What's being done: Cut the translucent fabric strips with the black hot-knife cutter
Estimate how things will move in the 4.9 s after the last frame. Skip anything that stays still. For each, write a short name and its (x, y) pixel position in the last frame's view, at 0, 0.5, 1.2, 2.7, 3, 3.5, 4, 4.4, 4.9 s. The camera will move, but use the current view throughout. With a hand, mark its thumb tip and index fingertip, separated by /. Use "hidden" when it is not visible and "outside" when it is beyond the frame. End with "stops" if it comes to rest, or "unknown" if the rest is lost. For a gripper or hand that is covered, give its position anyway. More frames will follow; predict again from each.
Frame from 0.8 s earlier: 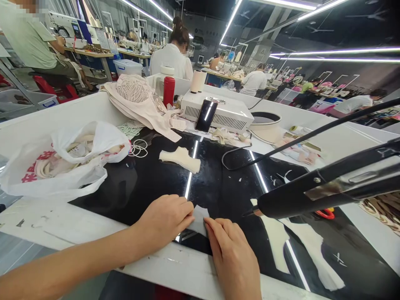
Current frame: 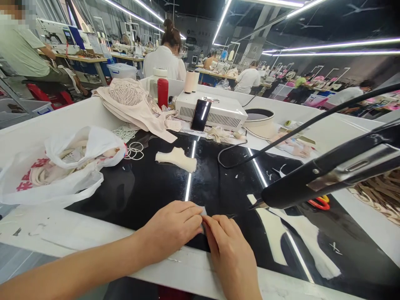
black hot-knife cutter: (328, 171) (328, 171) (328, 171) (280, 173) (281, 171) (277, 169) (268, 168) (262, 167) (360, 219)
translucent fabric strip: (203, 217) (203, 217) (203, 217) (208, 231) stops
left hand: (203, 227)/(202, 222) (202, 226)/(201, 223) (201, 227)/(201, 222) (203, 233)/(199, 229) (204, 232)/(200, 228) (203, 231)/(199, 228) (203, 231)/(199, 229) (204, 233)/(201, 228) (201, 234)/(204, 227)
right hand: (207, 224)/(203, 219) (207, 224)/(204, 219) (209, 224)/(204, 222) (237, 179)/(257, 161) (236, 177)/(257, 164) (237, 174)/(255, 161) (233, 172)/(249, 160) (227, 171)/(245, 157) (291, 215)/(304, 191)

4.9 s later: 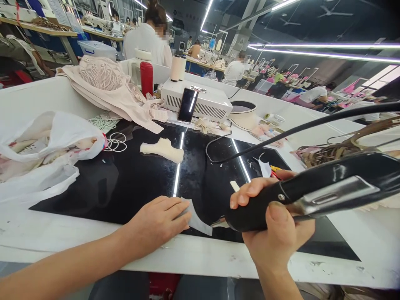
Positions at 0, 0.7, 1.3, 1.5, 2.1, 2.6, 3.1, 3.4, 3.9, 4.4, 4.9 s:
black hot-knife cutter: (319, 193) (328, 205) (296, 179) (267, 165) (230, 161) (227, 160) (227, 162) (226, 162) (229, 169) (242, 161) (256, 162)
translucent fabric strip: (194, 217) (195, 217) (190, 211) (181, 206) (175, 212) (173, 214) (171, 214) (170, 215) (167, 216) (174, 213) (183, 211)
left hand: (187, 222)/(190, 214) (186, 221)/(190, 213) (181, 220)/(189, 205) (160, 218)/(168, 200) (160, 221)/(160, 211) (160, 221)/(156, 216) (154, 225)/(158, 219) (152, 226)/(158, 220) (148, 218)/(154, 215) (152, 222)/(158, 221) (169, 222)/(184, 202)
right hand: (266, 195)/(277, 174) (272, 210)/(285, 187) (243, 189)/(266, 164) (214, 181)/(236, 156) (180, 173)/(201, 152) (177, 174)/(198, 153) (174, 176)/(195, 154) (174, 177)/(193, 155) (176, 184)/(194, 161) (182, 177)/(206, 154) (208, 166)/(229, 152)

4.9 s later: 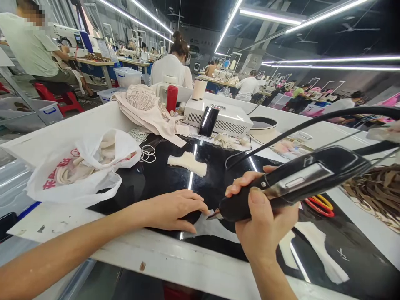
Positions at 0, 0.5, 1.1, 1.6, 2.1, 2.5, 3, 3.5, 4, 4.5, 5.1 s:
black hot-knife cutter: (294, 182) (274, 180) (275, 184) (266, 191) (306, 183) (292, 178) (291, 181) (296, 189) (310, 204) (325, 197) (304, 194)
translucent fabric strip: (209, 226) (207, 223) (206, 226) (199, 227) (202, 211) (203, 216) (202, 214) (202, 215) (203, 216) (209, 210) (208, 214)
left hand: (195, 236)/(211, 216) (192, 241)/(207, 213) (191, 243)/(207, 215) (190, 244)/(209, 212) (183, 200)/(183, 204) (205, 225)/(211, 206) (206, 243)/(211, 212) (206, 242)/(212, 211) (205, 243)/(211, 210) (199, 213)/(201, 214) (200, 225)/(205, 226)
right hand: (248, 183)/(265, 171) (235, 182)/(253, 170) (232, 189)/(249, 176) (225, 197)/(239, 180) (263, 183)/(281, 173) (249, 179)/(269, 168) (249, 182)/(267, 171) (252, 191)/(268, 178) (259, 204)/(274, 189) (271, 194)/(292, 183) (253, 194)/(276, 181)

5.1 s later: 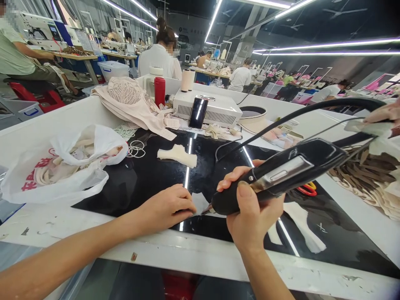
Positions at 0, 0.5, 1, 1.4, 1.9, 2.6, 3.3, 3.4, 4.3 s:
black hot-knife cutter: (279, 174) (277, 176) (277, 179) (277, 185) (309, 182) (295, 181) (309, 181) (305, 175) (323, 154)
translucent fabric strip: (199, 203) (199, 204) (201, 205) (201, 205) (202, 208) (203, 207) (199, 207) (198, 206) (188, 192)
left hand: (191, 214)/(197, 215) (193, 216)/(197, 219) (190, 225)/(200, 218) (190, 229)/(202, 216) (191, 227)/(199, 217) (196, 234)/(210, 219) (193, 210)/(204, 198) (193, 203)/(199, 193) (188, 180)/(185, 182)
right hand: (235, 179)/(256, 164) (232, 181)/(253, 167) (234, 184)/(254, 168) (233, 188)/(250, 171) (256, 181)/(276, 169) (254, 179)/(276, 168) (269, 176)/(292, 168) (268, 174)/(287, 168) (199, 184)/(197, 190)

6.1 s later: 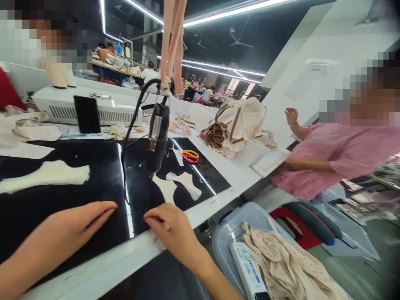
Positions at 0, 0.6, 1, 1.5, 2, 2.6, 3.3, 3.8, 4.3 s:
translucent fabric strip: hidden (167, 191) (167, 191) (167, 191) (167, 191) (168, 191) (172, 187) (164, 205) (152, 246)
right hand: (147, 217)/(143, 218) (173, 198)/(169, 201) (175, 197)/(171, 200) (175, 198)/(171, 200) (173, 199)/(169, 201) (178, 195)/(175, 197) (183, 185)/(179, 186) (184, 200)/(176, 207) (159, 231)/(153, 234)

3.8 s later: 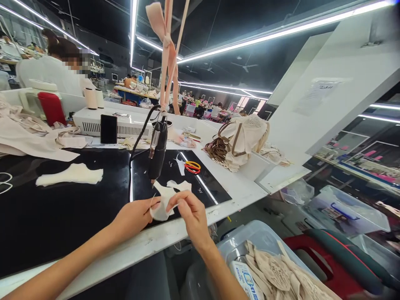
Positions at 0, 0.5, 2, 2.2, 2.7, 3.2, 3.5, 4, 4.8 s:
translucent fabric strip: (162, 206) (146, 240) (58, 248) (56, 245) (78, 222) (79, 216) stops
translucent fabric strip: hidden hidden hidden hidden hidden (177, 187) (175, 187) (177, 186) (157, 211)
left hand: (159, 203)/(162, 205) (149, 220)/(144, 228) (97, 222)/(92, 231) (91, 220)/(88, 229) (96, 208)/(99, 211) (96, 207)/(99, 207) (96, 207)/(100, 207) (96, 207)/(101, 208) (105, 212)/(110, 212)
right hand: (177, 198)/(171, 206) (153, 223)/(149, 228) (120, 232)/(122, 241) (118, 232)/(117, 241) (132, 216)/(128, 216) (182, 185)/(182, 186) (176, 188)/(178, 187) (179, 184)/(182, 182) (159, 200)/(160, 202)

